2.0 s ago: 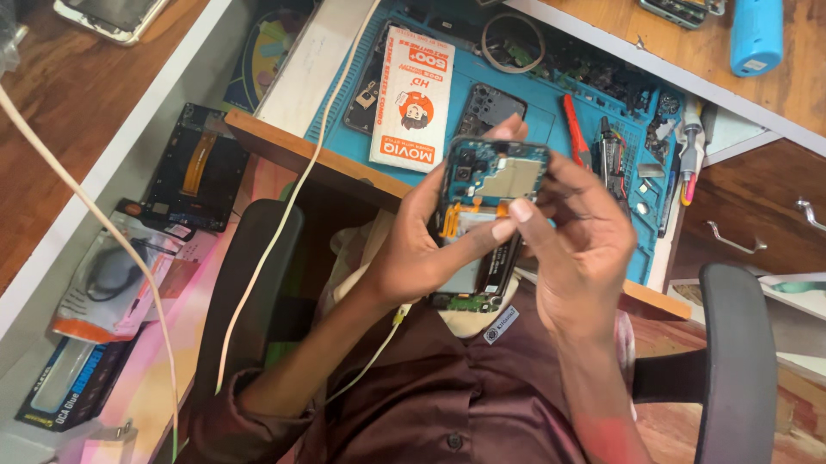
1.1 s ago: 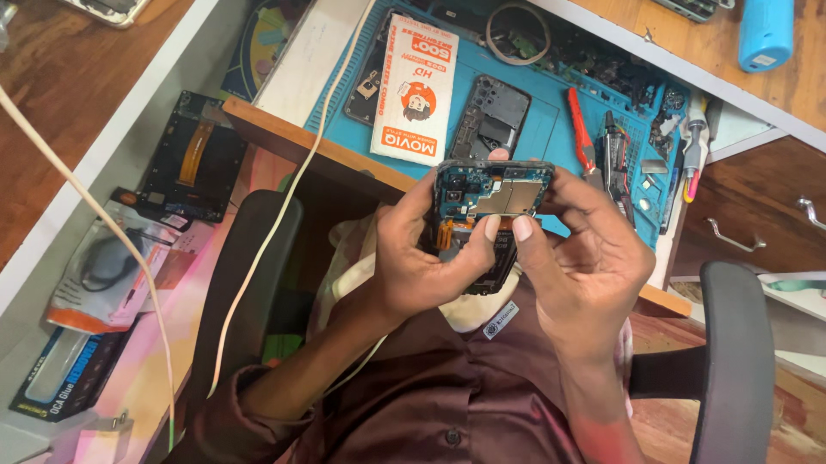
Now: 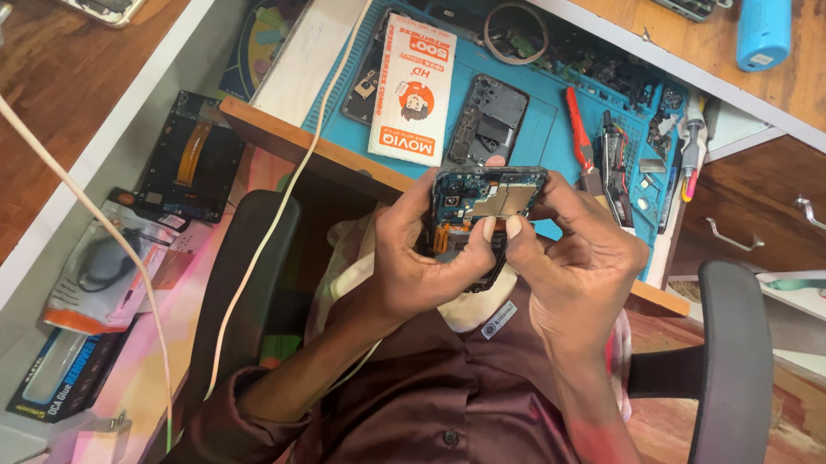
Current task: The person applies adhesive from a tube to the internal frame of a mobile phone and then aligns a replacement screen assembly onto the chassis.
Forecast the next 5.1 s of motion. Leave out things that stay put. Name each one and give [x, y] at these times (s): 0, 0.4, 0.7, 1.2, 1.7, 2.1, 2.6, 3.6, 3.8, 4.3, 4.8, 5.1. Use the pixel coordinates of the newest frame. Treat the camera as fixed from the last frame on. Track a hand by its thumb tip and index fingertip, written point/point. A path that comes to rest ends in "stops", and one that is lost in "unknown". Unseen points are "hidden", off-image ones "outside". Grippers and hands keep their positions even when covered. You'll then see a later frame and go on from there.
opened smartphone with replacement screen: [480, 219] [480, 219] [480, 218] [479, 222] [500, 227] [505, 223] [504, 222] [501, 219] [500, 219] [507, 218] [507, 221] [501, 218]
left hand: [490, 232]/[491, 172] [490, 232]/[492, 171] [493, 231]/[490, 168] [485, 204]/[481, 152] [506, 231]/[486, 117] [514, 230]/[495, 121] [514, 229]/[498, 123] [510, 226]/[492, 118] [510, 226]/[493, 119] [508, 231]/[507, 135] [511, 234]/[502, 129] [506, 224]/[487, 116]
right hand: [506, 218]/[535, 165] [507, 219]/[533, 166] [498, 217]/[527, 164] [509, 209]/[531, 153] [539, 201]/[552, 158] [514, 202]/[544, 148] [506, 203]/[542, 142] [507, 203]/[536, 135] [503, 204]/[540, 134] [505, 205]/[548, 144] [509, 207]/[543, 147] [510, 209]/[552, 142]

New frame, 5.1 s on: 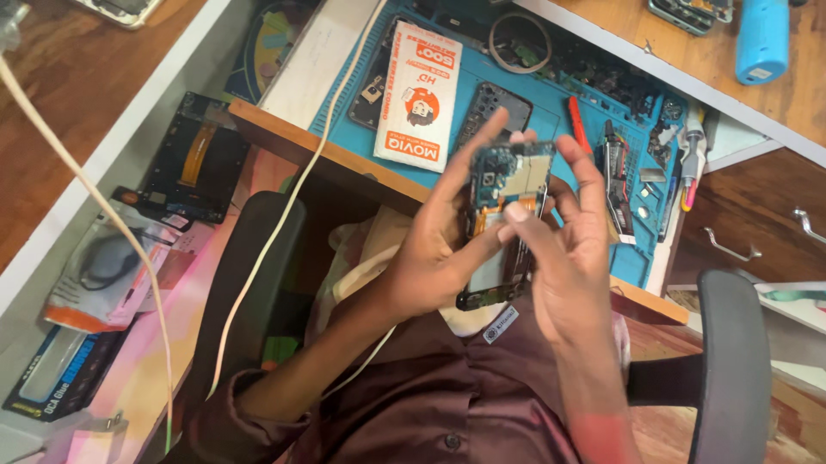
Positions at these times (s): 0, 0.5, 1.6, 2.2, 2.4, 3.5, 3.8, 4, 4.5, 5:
opened smartphone with replacement screen: [505, 222] [465, 230] [448, 237] [456, 243] [457, 241] [450, 231] stops
left hand: [511, 227]/[493, 122] [386, 194]/[411, 57] [440, 185]/[461, 195] [464, 196]/[468, 198] [467, 202]/[473, 201] [481, 201]/[471, 187] [480, 199]/[472, 184] [480, 196]/[470, 178] [480, 197]/[472, 187] [481, 194]/[473, 187]
right hand: [514, 213]/[554, 148] [517, 292]/[492, 251] [518, 242]/[509, 231] [504, 245]/[493, 235] [502, 244]/[493, 236] [499, 232]/[485, 228] stops

